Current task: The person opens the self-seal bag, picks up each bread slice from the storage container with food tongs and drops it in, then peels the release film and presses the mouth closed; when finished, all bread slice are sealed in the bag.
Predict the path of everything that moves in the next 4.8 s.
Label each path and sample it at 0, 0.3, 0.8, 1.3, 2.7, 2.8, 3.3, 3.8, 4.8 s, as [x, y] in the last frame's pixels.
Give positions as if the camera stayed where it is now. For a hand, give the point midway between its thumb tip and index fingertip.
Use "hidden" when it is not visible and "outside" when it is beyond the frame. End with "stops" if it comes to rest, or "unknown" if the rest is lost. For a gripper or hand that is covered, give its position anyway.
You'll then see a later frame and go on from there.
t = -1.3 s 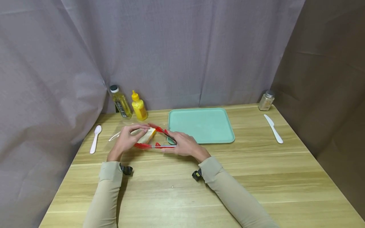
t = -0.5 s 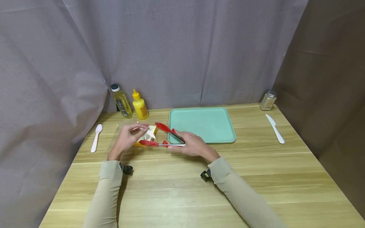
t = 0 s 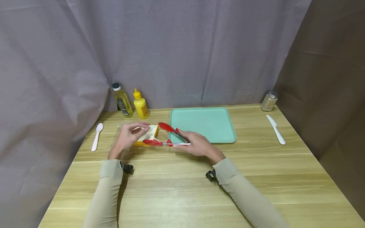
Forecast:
red-tipped metal tongs: [169, 137] [171, 136] [175, 135] [171, 135] [182, 136] [185, 135] [215, 125] [234, 122] [254, 127]
right hand: [182, 137] [184, 136] [188, 135] [183, 134] [195, 136] [198, 136] [223, 129] [242, 129] [261, 135]

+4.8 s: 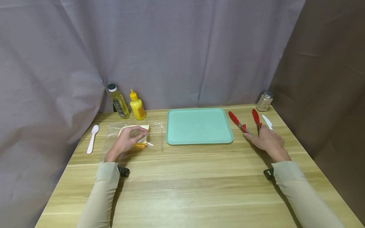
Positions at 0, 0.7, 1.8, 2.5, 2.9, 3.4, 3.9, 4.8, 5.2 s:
left hand: [154, 133] [155, 123] [165, 122] [165, 124] [166, 124] [166, 124] stops
right hand: [257, 134] [248, 115] [170, 122] [165, 123] [167, 123] stops

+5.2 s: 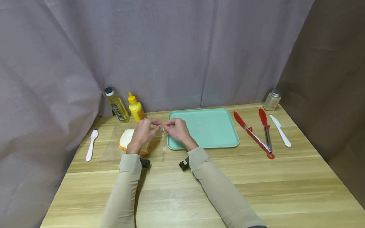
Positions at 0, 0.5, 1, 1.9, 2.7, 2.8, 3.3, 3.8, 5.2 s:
thin clear release film strip: hidden hidden [164, 134] [175, 145] [184, 153] [186, 153] [199, 157] [203, 160] [199, 160]
left hand: [169, 125] [166, 122] [165, 122] [163, 123] [164, 124] [164, 124] [164, 124] [165, 121] [154, 114]
right hand: [169, 126] [170, 127] [175, 130] [194, 140] [211, 150] [214, 152] [225, 155] [233, 153] [157, 152]

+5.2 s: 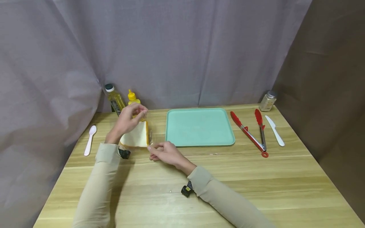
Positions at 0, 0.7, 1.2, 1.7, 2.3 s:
clear self-seal plastic bag: [133, 134] [137, 129] [166, 115] [181, 115] [184, 116]
white bread slice with orange crust: [135, 134] [139, 129] [168, 117] [183, 121] [185, 124]
left hand: [153, 111] [145, 101] [149, 91] [158, 88] [162, 90]
right hand: [155, 149] [156, 137] [189, 105] [212, 94] [217, 92]

